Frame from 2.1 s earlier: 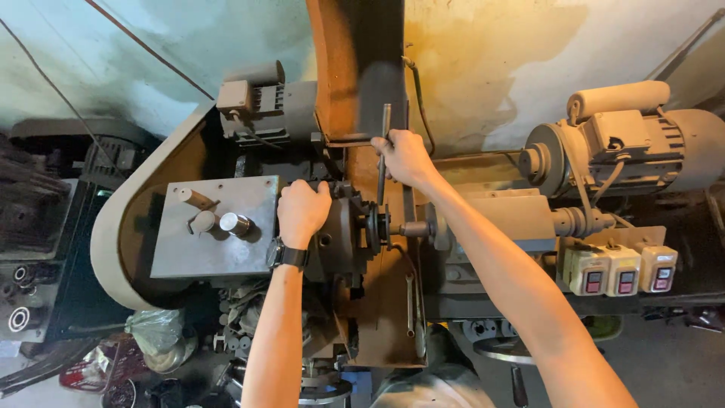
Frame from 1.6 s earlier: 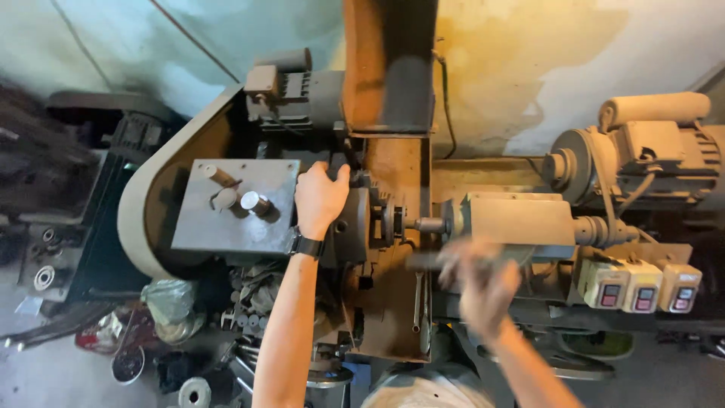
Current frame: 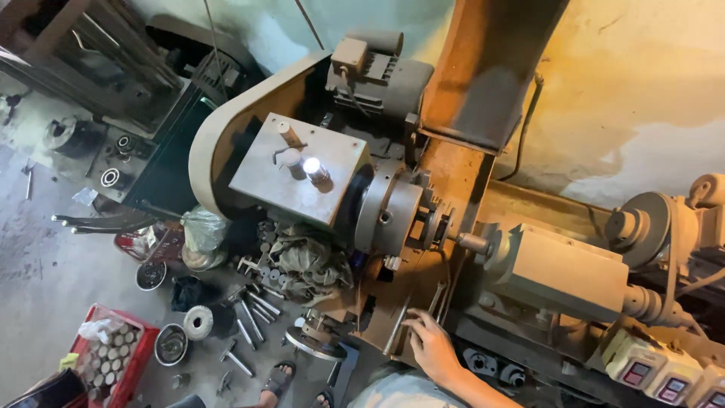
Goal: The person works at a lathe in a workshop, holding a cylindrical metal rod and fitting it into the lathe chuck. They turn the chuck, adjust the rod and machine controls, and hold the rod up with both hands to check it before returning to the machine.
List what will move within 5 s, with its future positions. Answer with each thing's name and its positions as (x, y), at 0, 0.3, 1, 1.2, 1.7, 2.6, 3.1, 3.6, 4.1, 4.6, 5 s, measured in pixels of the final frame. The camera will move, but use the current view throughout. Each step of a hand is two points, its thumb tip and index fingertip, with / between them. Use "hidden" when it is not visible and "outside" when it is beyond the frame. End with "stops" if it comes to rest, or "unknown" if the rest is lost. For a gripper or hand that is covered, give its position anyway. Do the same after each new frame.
long thin dark metal rod: hidden hidden (399, 328) (408, 313) (446, 315) (437, 310) (451, 319) outside outside outside outside
right hand: (413, 333)/(405, 324) (415, 328)/(408, 320) (408, 318)/(399, 303) (434, 312)/(428, 304) (469, 322)/(463, 311) (460, 321)/(452, 307) (474, 328)/(465, 315) outside/(589, 407) outside outside outside

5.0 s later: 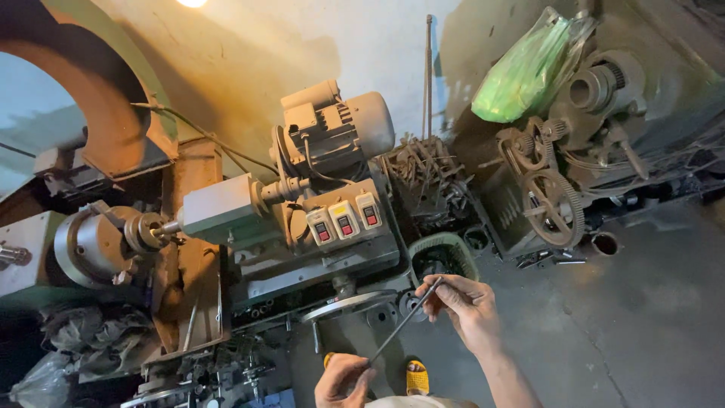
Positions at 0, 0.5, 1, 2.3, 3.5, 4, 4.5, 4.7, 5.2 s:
long thin dark metal rod: (404, 323) (385, 326) (321, 327) (210, 297) (230, 286) (218, 287) (198, 286) stops
left hand: (371, 372)/(364, 363) (349, 370)/(339, 367) (294, 375)/(285, 369) (158, 318)/(162, 307) (169, 290)/(174, 281) (191, 287)/(199, 277) (176, 291)/(181, 283) stops
right hand: (443, 287)/(429, 280) (431, 290)/(417, 284) (354, 292)/(347, 289) (253, 291)/(252, 283) (283, 290)/(282, 285) (267, 291)/(266, 289) (256, 289)/(257, 277) stops

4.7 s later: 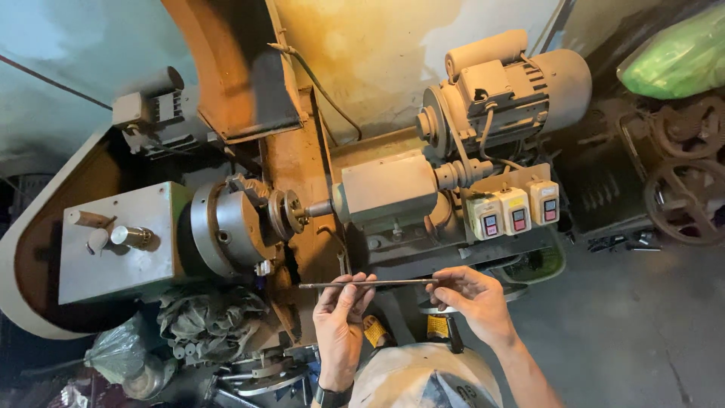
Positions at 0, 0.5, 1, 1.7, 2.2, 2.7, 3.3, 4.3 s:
long thin dark metal rod: (369, 283) (371, 285) (372, 286) (368, 288) (355, 284) (392, 271) (449, 270) (370, 295)
left hand: (348, 289)/(351, 278) (350, 290)/(352, 280) (351, 291)/(354, 280) (347, 293)/(348, 282) (311, 285)/(313, 272) (342, 270)/(348, 259) (402, 270)/(412, 261) (351, 299)/(359, 290)
right hand: (441, 292)/(436, 277) (442, 289)/(437, 278) (443, 288)/(437, 278) (438, 290)/(434, 281) (443, 293)/(437, 287) (489, 296)/(483, 288) (538, 275)/(530, 267) (425, 296)/(421, 288)

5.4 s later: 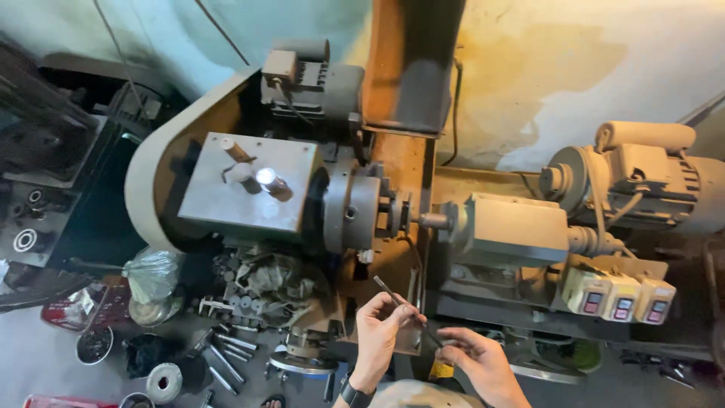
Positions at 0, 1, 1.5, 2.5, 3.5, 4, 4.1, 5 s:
short thick metal rod: (385, 312) (385, 312) (385, 312) (385, 312) (432, 292) (433, 294) (432, 294) (433, 303)
long thin dark metal rod: (409, 311) (355, 336) (188, 229) (218, 178) (218, 190) stops
left hand: (407, 305)/(408, 307) (380, 337)/(379, 330) (191, 258)/(186, 250) (218, 187)/(207, 181) (361, 160)/(344, 166) (353, 262)/(332, 244) (346, 230)/(330, 213) (363, 154)/(346, 137)
right hand: (450, 351)/(442, 337) (419, 309)/(419, 302) (425, 314)/(420, 310) (421, 325)/(417, 325) (418, 297)/(419, 290) (420, 301)/(420, 297) (424, 301)/(423, 297) (434, 300)/(427, 302)

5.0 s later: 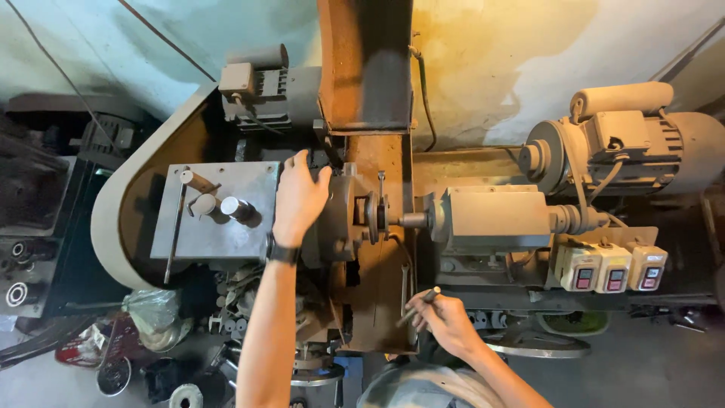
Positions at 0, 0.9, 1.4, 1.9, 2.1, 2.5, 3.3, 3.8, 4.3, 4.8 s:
short thick metal rod: (418, 307) (402, 130) (454, 156) (453, 159) (455, 156) (454, 157) (489, 164) (407, 323) (494, 205) (439, 167)
left hand: (324, 167)/(303, 152) (328, 165)/(312, 176) (323, 218)/(303, 202) (322, 171)/(304, 157) (324, 190)/(305, 176) (321, 232)/(297, 216) (279, 364)/(257, 370) (294, 366)/(300, 367) (307, 323)/(292, 308) (318, 169)/(303, 171)
right hand: (419, 304)/(413, 306) (400, 126)/(397, 129) (448, 153)/(451, 155) (445, 160)/(451, 159) (448, 159)/(452, 157) (444, 159)/(455, 161) (478, 166)/(475, 166) (407, 319)/(401, 321) (483, 200)/(477, 196) (429, 166)/(432, 168)

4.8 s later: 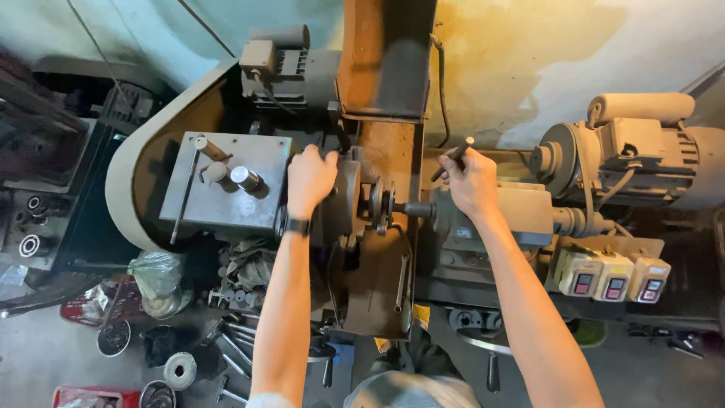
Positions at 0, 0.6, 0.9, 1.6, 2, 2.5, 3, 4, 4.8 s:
short thick metal rod: (452, 160) (445, 165) (450, 163) (455, 162) (418, 126) (459, 138) (450, 156) (453, 156) (502, 205)
left hand: (332, 153)/(317, 155) (335, 174)/(315, 152) (329, 203)/(311, 185) (337, 154)/(324, 154) (339, 155)/(324, 165) (339, 154)/(322, 160) (333, 258)/(309, 242) (330, 184)/(314, 166) (302, 322)/(288, 312)
right hand: (443, 158)/(445, 161) (434, 168)/(444, 169) (439, 164)/(446, 167) (447, 158)/(449, 162) (413, 121)/(410, 125) (452, 135)/(451, 137) (440, 154)/(447, 158) (442, 155)/(448, 158) (502, 199)/(494, 195)

